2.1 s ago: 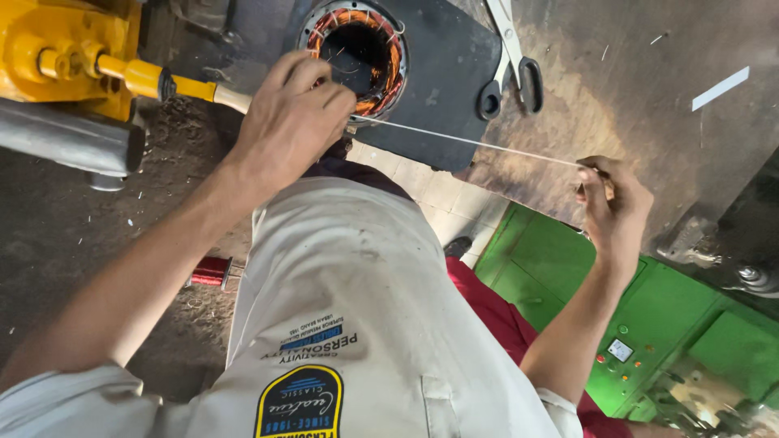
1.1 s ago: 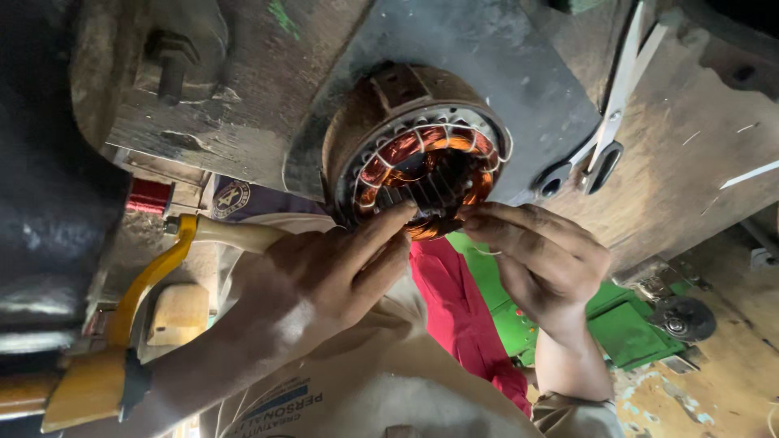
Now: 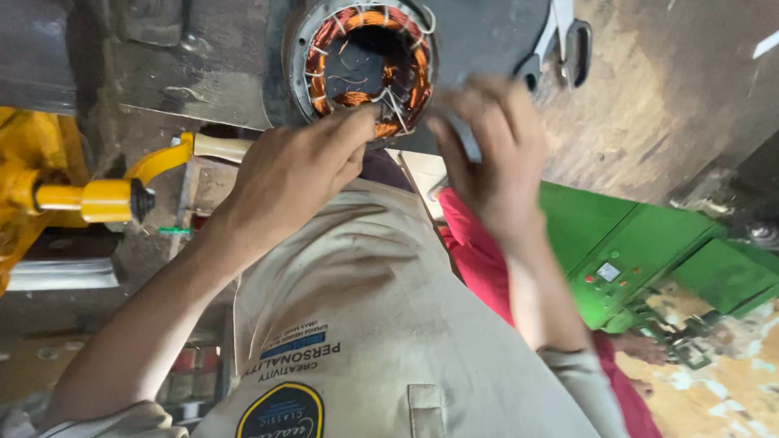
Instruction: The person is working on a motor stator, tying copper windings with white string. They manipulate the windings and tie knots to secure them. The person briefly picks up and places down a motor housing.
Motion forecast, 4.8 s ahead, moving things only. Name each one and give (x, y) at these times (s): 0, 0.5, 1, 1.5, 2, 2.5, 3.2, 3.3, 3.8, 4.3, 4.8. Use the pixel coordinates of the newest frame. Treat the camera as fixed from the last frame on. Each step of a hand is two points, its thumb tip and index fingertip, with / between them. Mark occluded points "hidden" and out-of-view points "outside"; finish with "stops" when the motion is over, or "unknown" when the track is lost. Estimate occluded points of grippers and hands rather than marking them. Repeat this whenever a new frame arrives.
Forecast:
small stator with copper windings: (363, 63) (368, 72) (368, 72) (368, 72) (367, 71) (368, 89) (367, 93) (366, 102) (367, 118) (363, 106) (376, 102)
white string: (393, 107) (404, 124) (411, 129) (388, 161) (413, 146) (384, 156) (395, 142) (394, 145) (419, 139) (403, 145) (400, 146)
left hand: (361, 152)/(365, 120) (359, 149)/(364, 128) (360, 148)/(365, 127) (360, 147)/(375, 123) (363, 154)/(361, 135) (362, 155)/(368, 133) (370, 166)/(373, 158) (364, 165)/(369, 158) (361, 157)/(363, 161) stops
right hand: (428, 121)/(437, 90) (421, 160)/(431, 154) (444, 147)/(459, 146) (390, 187)/(398, 186) (440, 212)/(449, 215) (420, 164)/(428, 151) (390, 148)/(393, 144) (384, 149)/(390, 148) (451, 141)/(466, 141) (380, 155)/(427, 112) (385, 153)/(432, 116)

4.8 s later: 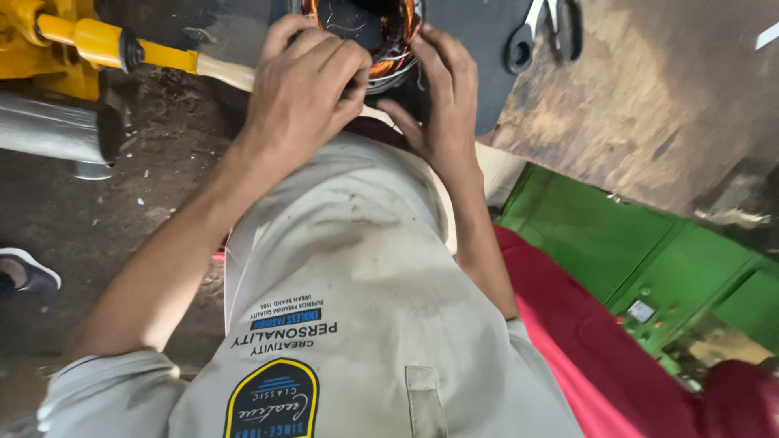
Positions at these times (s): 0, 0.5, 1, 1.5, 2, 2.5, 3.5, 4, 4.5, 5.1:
small stator with copper windings: (368, 27) (373, 27) (351, 15) (351, 13) (350, 6) (351, 4) (353, 11) (327, 8) (371, 20) outside
white string: (392, 77) (387, 78) (373, 59) (384, 59) (374, 101) (378, 90) (369, 79) (387, 83) (405, 87) (368, 63)
left hand: (353, 85)/(351, 77) (338, 92)/(354, 67) (342, 106)/(371, 66) (343, 97)/(373, 68) (338, 82)/(365, 41) (337, 89)/(362, 59) (332, 88)/(356, 57) outside (384, 25)/outside (345, 66)/(347, 53)
right hand: (381, 100)/(422, 42) (407, 80)/(416, 54) (414, 65)/(390, 43) (398, 90)/(409, 59) (408, 210)/(428, 228) (433, 77)/(409, 101) (386, 95)/(403, 102) (386, 95)/(387, 85) (382, 85)/(391, 68) (365, 72)/(364, 37)

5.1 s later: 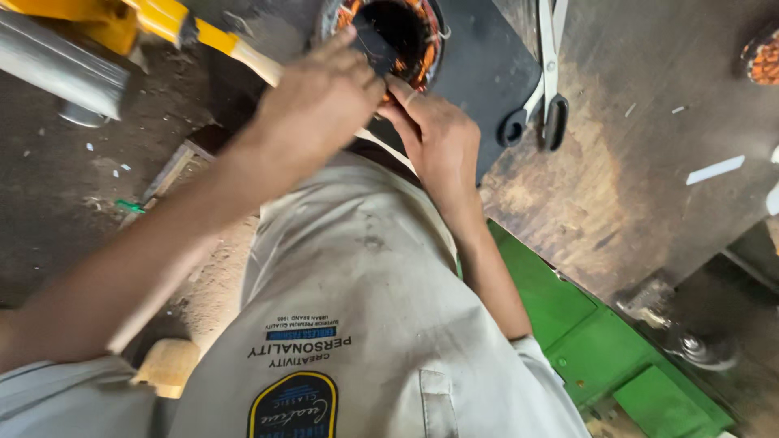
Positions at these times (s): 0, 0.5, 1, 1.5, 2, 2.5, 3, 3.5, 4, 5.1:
small stator with copper windings: (387, 39) (395, 35) (402, 56) (405, 54) (401, 45) (404, 23) (408, 36) (423, 42) (429, 44) (427, 27)
white string: (387, 103) (424, 131) (482, 212) (513, 154) (471, 2) outside (441, 11) (473, 77) (440, 136) (421, 105)
left hand: (365, 99)/(370, 88) (372, 104)/(382, 87) (373, 113)/(380, 103) (376, 110)/(383, 97) (366, 116)/(384, 101) (371, 102)/(378, 87) (386, 104)/(391, 86) (388, 105)/(396, 91) (388, 105)/(394, 93) (385, 105)/(394, 86)
right hand: (382, 110)/(391, 81) (381, 105)/(396, 85) (518, 236)/(506, 238) (598, 203)/(595, 199) (434, 103)/(432, 83) (412, 99)/(408, 76) (443, 127)/(453, 96) (407, 131)/(421, 129) (400, 170)/(402, 166) (423, 236)/(432, 225)

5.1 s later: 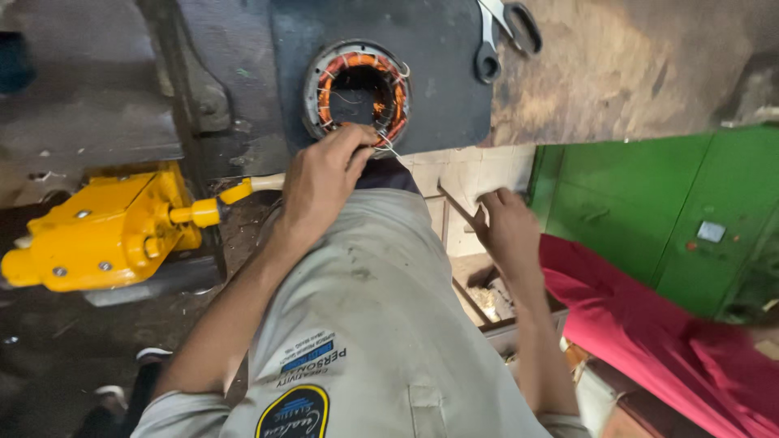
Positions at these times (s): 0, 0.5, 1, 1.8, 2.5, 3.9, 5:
small stator with copper windings: (358, 95) (347, 87) (353, 96) (462, 71) (467, 65) (591, 50) (591, 50)
white string: (392, 150) (407, 139) (406, 116) (439, 105) (464, 95) (538, 88) (538, 88)
green finned motor housing: outside outside outside outside outside outside (403, 117)
black rubber mat: (420, 61) (420, 61) (420, 61) (420, 61) (363, 72) (512, 41) (512, 41)
left hand: (372, 148)/(368, 132) (367, 145)/(374, 133) (364, 143)/(367, 122) (388, 83)/(368, 49) (314, 40)/(284, 35) outside (451, 118)/(392, 95)
right hand: (476, 206)/(477, 193) (430, 160)/(421, 155) (422, 119)/(425, 127) (472, 120)/(472, 102) (472, 115)/(476, 95) outside outside

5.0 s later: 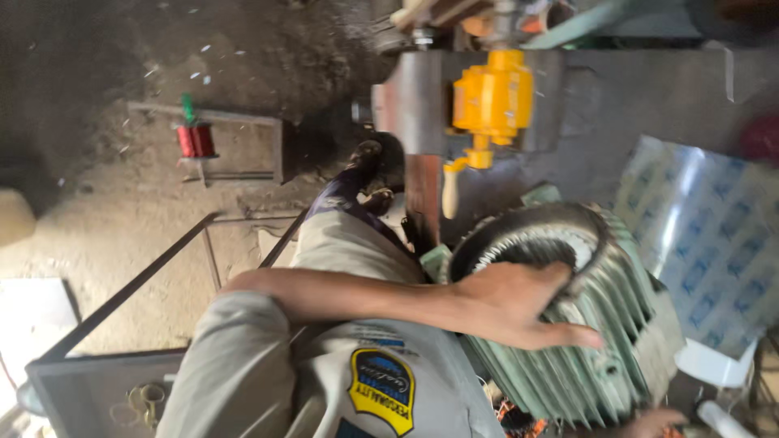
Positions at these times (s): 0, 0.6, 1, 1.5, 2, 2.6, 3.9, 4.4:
green finned motor housing: (560, 314) (537, 332) (508, 341) (467, 349) (416, 329) (329, 249) outside outside
left hand: (584, 352)/(542, 296) (572, 340)/(534, 303) (495, 342)/(477, 302) (486, 365)/(458, 311) (379, 336)/(368, 294) (211, 267)/(214, 249) outside outside
right hand: (656, 392)/(626, 347) (633, 430)/(612, 379) (582, 437)/(560, 388) outside/(493, 403) (415, 423)/(418, 383) (325, 311)/(330, 283) outside unknown

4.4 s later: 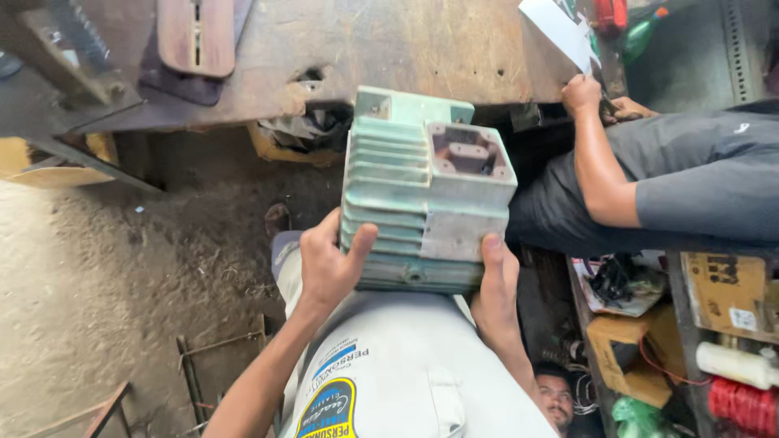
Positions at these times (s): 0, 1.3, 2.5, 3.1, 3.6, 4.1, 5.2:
green finned motor housing: (426, 195) (459, 46) (418, 53) outside outside outside hidden
left hand: (376, 231)/(368, 225) outside outside outside (325, 209)/(312, 209) (414, 342)/(408, 339) outside
right hand: (497, 244)/(468, 227) (556, 1)/(542, 8) (573, 59)/(575, 69) outside (426, 155)/(427, 155) (360, 230)/(352, 224) outside

